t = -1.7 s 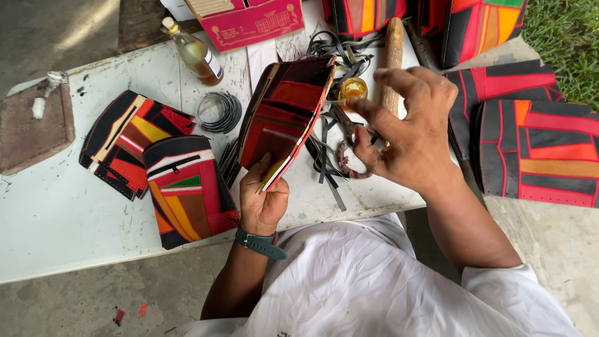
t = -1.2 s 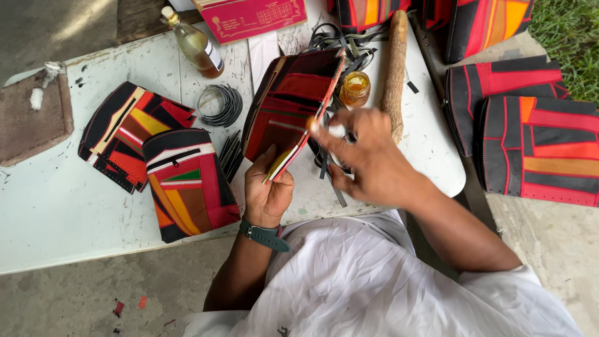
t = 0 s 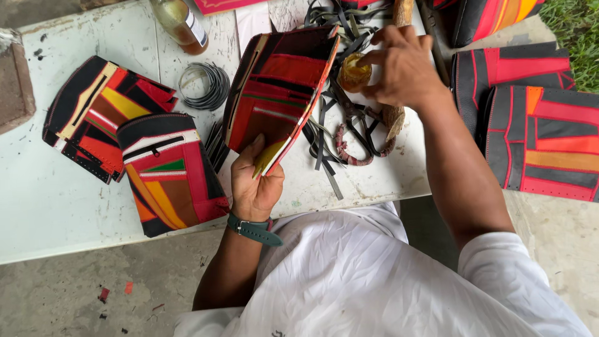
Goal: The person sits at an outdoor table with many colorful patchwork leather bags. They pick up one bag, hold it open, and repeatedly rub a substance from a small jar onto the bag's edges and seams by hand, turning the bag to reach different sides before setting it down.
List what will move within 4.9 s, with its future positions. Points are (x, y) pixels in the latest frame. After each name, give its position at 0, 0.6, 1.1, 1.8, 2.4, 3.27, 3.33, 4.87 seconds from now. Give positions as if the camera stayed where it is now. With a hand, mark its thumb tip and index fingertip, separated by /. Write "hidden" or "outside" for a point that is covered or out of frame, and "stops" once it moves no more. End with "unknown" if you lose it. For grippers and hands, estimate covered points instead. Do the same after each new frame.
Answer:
patchwork leather bag with yellow notched corner and tan zipper strip: (279, 94) (285, 88) (281, 87) (260, 85) (269, 85) (283, 90) (279, 94) (423, 55)
left hand: (255, 138)/(256, 131) (268, 125)/(278, 119) (263, 127)/(274, 119) (242, 122)/(238, 103) (253, 118)/(253, 98) (252, 126)/(254, 110) (251, 132)/(251, 112) (301, 210)/(296, 172)
right hand: (364, 99)/(364, 70) (333, 175)/(312, 143) (340, 163)/(321, 147) (367, 85)/(363, 64) (327, 163)/(305, 129) (359, 136)/(351, 96) (377, 122)/(384, 76) (510, 14)/outside

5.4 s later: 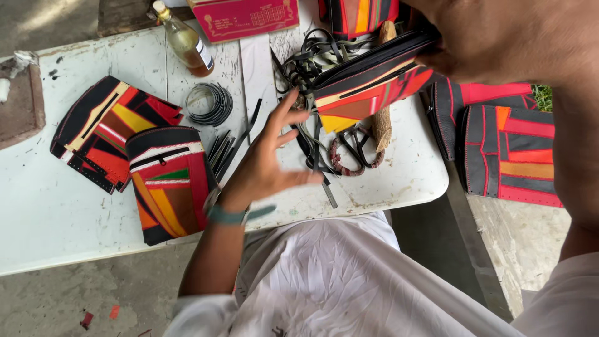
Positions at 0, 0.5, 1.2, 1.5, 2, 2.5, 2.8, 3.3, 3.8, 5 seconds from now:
patchwork leather bag with yellow notched corner and tan zipper strip: (374, 82) (256, 74) (283, 93) (281, 97) (283, 97) (278, 93) (265, 90) (280, 95) (286, 100) (273, 92)
left hand: (317, 184)/(292, 96) (252, 135)/(243, 109) (260, 126)/(265, 113) (259, 129)/(262, 118) (261, 128)/(265, 118) (254, 128)/(258, 119) (244, 127)/(248, 114) (256, 129)/(259, 117) (262, 131)/(267, 118) (251, 126)/(256, 117)
right hand: (415, 55)/(402, 6) (422, 84)/(429, 30) (343, 99)/(341, 78) (357, 117)/(361, 62) (331, 138)/(311, 97) (335, 141)/(333, 124) (347, 105)/(346, 81) (357, 117)/(352, 91) (344, 130)/(337, 74) (355, 100)/(352, 81)

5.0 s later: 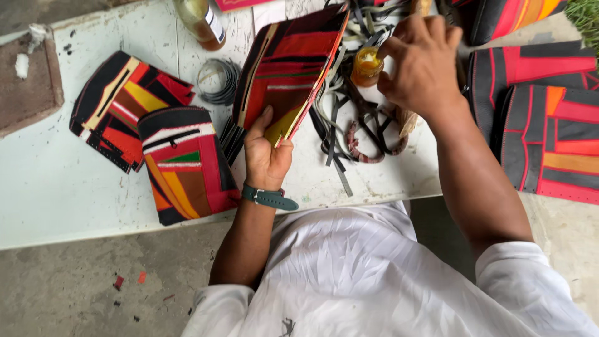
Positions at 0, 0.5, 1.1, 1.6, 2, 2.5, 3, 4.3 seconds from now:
patchwork leather bag with yellow notched corner and tan zipper strip: (289, 71) (297, 70) (304, 82) (300, 92) (302, 95) (307, 91) (288, 89) (304, 87)
left hand: (266, 110)/(271, 100) (276, 104)/(282, 94) (276, 118)/(280, 108) (274, 129)/(277, 116) (276, 126)/(280, 114) (277, 123)/(286, 109) (268, 124)/(273, 109) (275, 123)/(281, 107)
right hand: (383, 81)/(381, 59) (362, 123)/(361, 73) (354, 141)/(335, 96) (370, 131)/(357, 83) (378, 126)/(374, 66) (371, 133)/(359, 93) (397, 95)/(390, 39) (371, 130)/(356, 87)

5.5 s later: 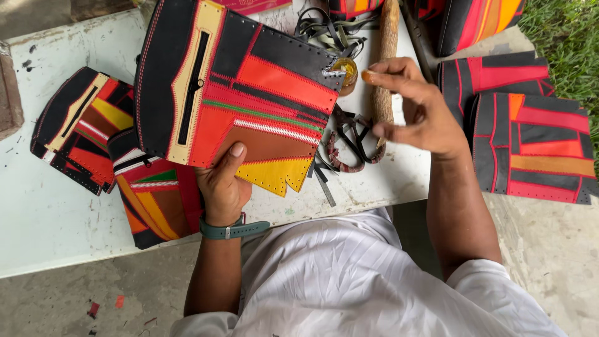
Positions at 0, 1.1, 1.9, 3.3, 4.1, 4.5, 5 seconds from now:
patchwork leather bag with yellow notched corner and tan zipper strip: (241, 94) (229, 93) (223, 89) (253, 86) (255, 90) (264, 91) (268, 100)
left hand: (240, 149)/(220, 129) (239, 142)/(217, 122) (232, 137)/(210, 119) (229, 124)/(233, 108) (230, 127)/(232, 109) (243, 125)/(249, 112) (243, 137)/(251, 123)
right hand: (371, 135)/(363, 84) (355, 159)/(323, 126) (344, 169)/(307, 143) (343, 186)/(337, 146) (346, 95)/(346, 80) (333, 154)/(327, 102) (327, 154)/(298, 115)

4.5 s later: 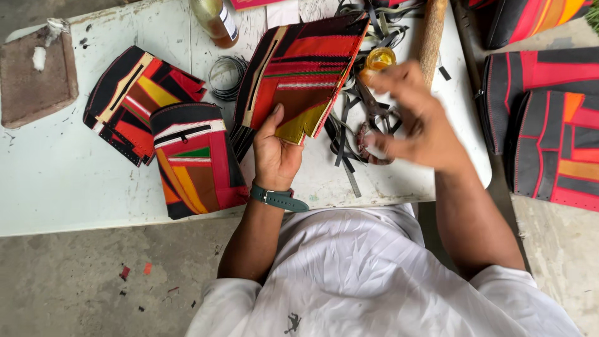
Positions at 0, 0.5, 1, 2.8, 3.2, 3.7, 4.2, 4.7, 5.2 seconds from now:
patchwork leather bag with yellow notched corner and tan zipper strip: (299, 76) (302, 85) (309, 93) (253, 37) (257, 66) (248, 64) (246, 63) (247, 69) (249, 80)
left hand: (276, 109)/(282, 97) (275, 120)/(284, 107) (286, 140)/(283, 114) (246, 122)/(234, 100) (241, 132)/(226, 107) (242, 135)/(221, 109) (246, 139)/(229, 115) (251, 145)/(231, 124) (253, 150)/(234, 133)
right hand: (365, 142)/(364, 88) (360, 141)/(335, 98) (439, 70)/outside unknown

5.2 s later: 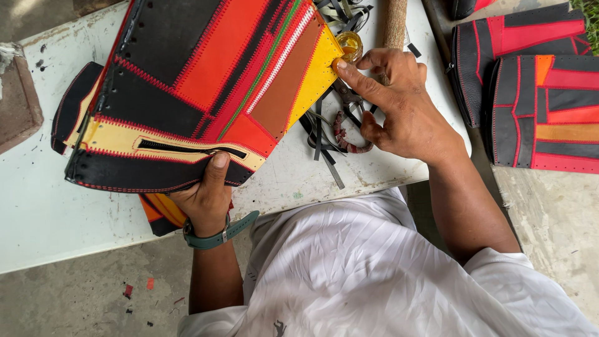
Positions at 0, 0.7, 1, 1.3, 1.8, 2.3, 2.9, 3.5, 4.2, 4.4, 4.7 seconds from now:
patchwork leather bag with yellow notched corner and tan zipper strip: (206, 82) (192, 80) (193, 81) (193, 77) (199, 77) (199, 79) (196, 79) (196, 76) (180, 68) (203, 72) (219, 64)
left hand: (222, 155)/(200, 140) (213, 153)/(190, 134) (214, 153)/(195, 136) (216, 154)/(193, 136) (221, 154)/(184, 130) (222, 156)/(194, 138) (219, 152)/(196, 135) (215, 152)/(186, 129) (206, 155)/(176, 133) (217, 147)/(192, 127) (215, 139)/(199, 118)
right hand: (375, 117)/(338, 70) (381, 57)/(347, 47) (375, 55)/(344, 52) (394, 86)/(360, 61) (382, 115)/(346, 69) (380, 112)/(340, 73) (383, 106)/(343, 70) (373, 106)/(334, 72) (370, 73)/(355, 40) (356, 80)/(347, 51) (373, 79)/(360, 50)

